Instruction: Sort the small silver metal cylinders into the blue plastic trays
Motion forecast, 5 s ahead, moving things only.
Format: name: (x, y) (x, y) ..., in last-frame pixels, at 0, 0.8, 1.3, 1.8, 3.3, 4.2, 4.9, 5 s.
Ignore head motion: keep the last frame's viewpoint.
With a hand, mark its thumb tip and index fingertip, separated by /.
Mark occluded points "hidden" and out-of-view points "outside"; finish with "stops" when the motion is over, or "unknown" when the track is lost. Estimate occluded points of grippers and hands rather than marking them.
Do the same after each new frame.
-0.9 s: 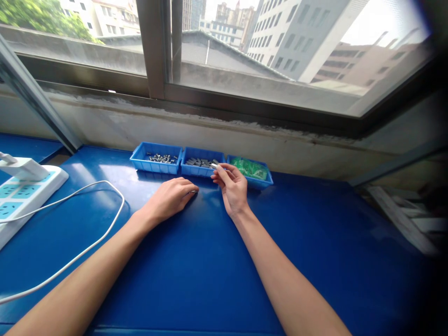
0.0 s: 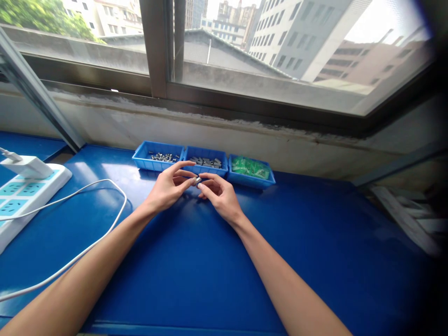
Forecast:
small silver metal cylinder: (198, 179) (201, 181) (210, 173) hidden hidden hidden hidden hidden
left hand: (199, 180)/(196, 165) (194, 177)/(196, 169) (196, 179)/(197, 173) (196, 181)/(198, 174) (192, 193)/(184, 197) (193, 193)/(185, 198) (194, 188)/(196, 160) (195, 187)/(197, 163)
right hand: (199, 186)/(199, 176) (204, 182)/(205, 180) (214, 175)/(215, 171) (219, 174)/(219, 161) (202, 194)/(211, 205) (215, 180)/(211, 168) (215, 180)/(212, 176) (215, 181)/(213, 177)

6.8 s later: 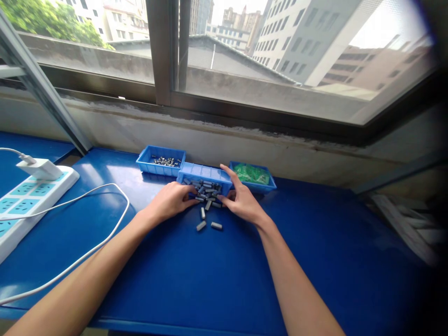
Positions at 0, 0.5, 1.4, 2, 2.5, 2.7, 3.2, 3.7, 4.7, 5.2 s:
blue plastic tray: (204, 179) (204, 178) (204, 178) (204, 177) (208, 171) (208, 171) (214, 164) (219, 161) (218, 161) (218, 151)
left hand: (198, 201)/(196, 197) (199, 201)/(194, 197) (200, 202)/(191, 201) (201, 206)/(188, 204) (202, 203)/(192, 202) (203, 203)/(204, 193) (210, 230)/(218, 195) (213, 216)/(220, 197) (212, 267)/(235, 227) (213, 226)/(219, 197)
right hand: (222, 196)/(223, 166) (222, 195)/(221, 167) (220, 196)/(222, 166) (220, 194)/(223, 170) (220, 191)/(232, 170) (219, 192)/(231, 171) (222, 186)/(238, 165) (227, 180)/(244, 162) (230, 177)/(243, 162) (232, 162)/(243, 146)

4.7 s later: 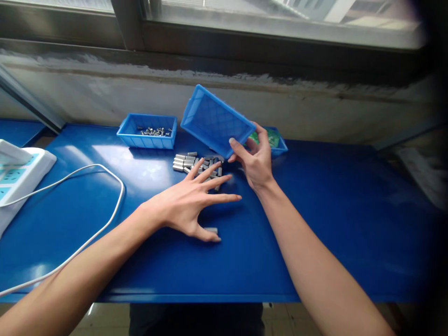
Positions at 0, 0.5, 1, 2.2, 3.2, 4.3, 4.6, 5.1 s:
blue plastic tray: (217, 122) (213, 101) (204, 120) (204, 125) stops
blue plastic tray: (273, 142) (273, 142) (273, 142) (274, 147) (251, 122) (267, 142) stops
pile of silver metal cylinders: (202, 168) (209, 173) (210, 176) (210, 176) hidden hidden hidden hidden
bunch of green plastic bags: (272, 139) (272, 139) (272, 139) (271, 143) (189, 177) stops
left hand: (217, 238)/(241, 197) (216, 198)/(221, 167) (212, 173)/(212, 153) (210, 165)/(217, 148) (203, 175)/(206, 148) (174, 157)/(182, 147) (177, 164)/(184, 150) (148, 147)/(155, 152)
right hand: (233, 140)/(248, 121) (234, 122)/(248, 100) (228, 127)/(227, 109) (278, 163)/(279, 122) (249, 144)/(214, 89) (221, 147)/(216, 138) (227, 147)/(220, 145) (163, 151)/(154, 118)

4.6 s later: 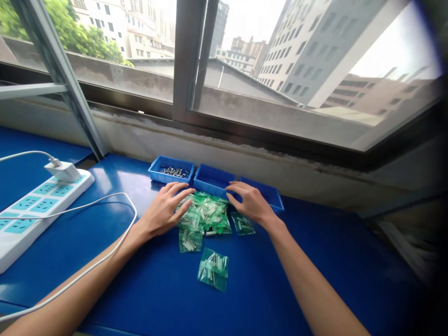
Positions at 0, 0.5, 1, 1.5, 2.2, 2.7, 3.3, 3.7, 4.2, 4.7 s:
blue plastic tray: (171, 171) (170, 172) (161, 159) (198, 182) (242, 195) (220, 189) (208, 182) (237, 192) (177, 175) (166, 165)
pile of small screws: (176, 173) (173, 172) (166, 162) hidden hidden hidden hidden hidden (233, 213) (233, 213)
left hand: (189, 203)/(196, 191) (168, 184)/(171, 188) (156, 169)/(170, 176) (204, 182)/(203, 175) (247, 212)/(232, 175) (233, 194)/(212, 170) (217, 188)/(208, 169) (238, 211)/(236, 167) (178, 164)/(182, 163) unknown
right hand: (230, 195)/(225, 191) (178, 188)/(177, 162) (170, 175)/(168, 142) (199, 199)/(205, 170) (232, 217)/(228, 191) (215, 222)/(216, 199) (220, 213)/(217, 198) (216, 216)/(213, 212) (220, 207)/(214, 200) (181, 178)/(182, 178)

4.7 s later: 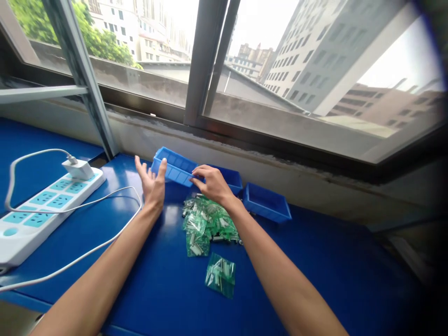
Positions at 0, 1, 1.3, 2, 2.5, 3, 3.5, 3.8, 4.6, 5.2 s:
blue plastic tray: (267, 203) (256, 200) (264, 199) (261, 190) stops
blue plastic tray: (175, 167) (189, 171) stops
bunch of green plastic bags: (209, 221) (209, 221) (209, 221) (209, 221) (209, 221) (209, 221) (209, 221) (209, 221) (209, 221) (221, 223)
green plastic bag of parts: (221, 274) (221, 274) (221, 274) (221, 274) (221, 274) (221, 274) (221, 274) (221, 274) (221, 274) (223, 251)
right hand: (190, 181)/(190, 181) (252, 192)/(244, 182) (256, 207)/(251, 200) (251, 195)/(248, 191) (252, 194)/(249, 187) (252, 196)/(248, 190) (253, 195)/(250, 189) (264, 222)/(264, 214) (239, 242)/(241, 244) (217, 258)/(211, 229)

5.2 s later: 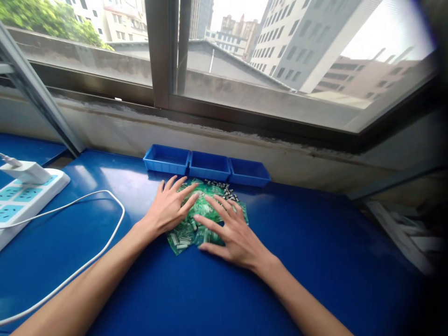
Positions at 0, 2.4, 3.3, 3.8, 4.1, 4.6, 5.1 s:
left hand: (196, 197)/(198, 185) (206, 212)/(211, 192) (194, 201)/(199, 187) (195, 201)/(198, 191) (196, 201)/(199, 191) (198, 242)/(208, 197) (197, 206)/(203, 196)

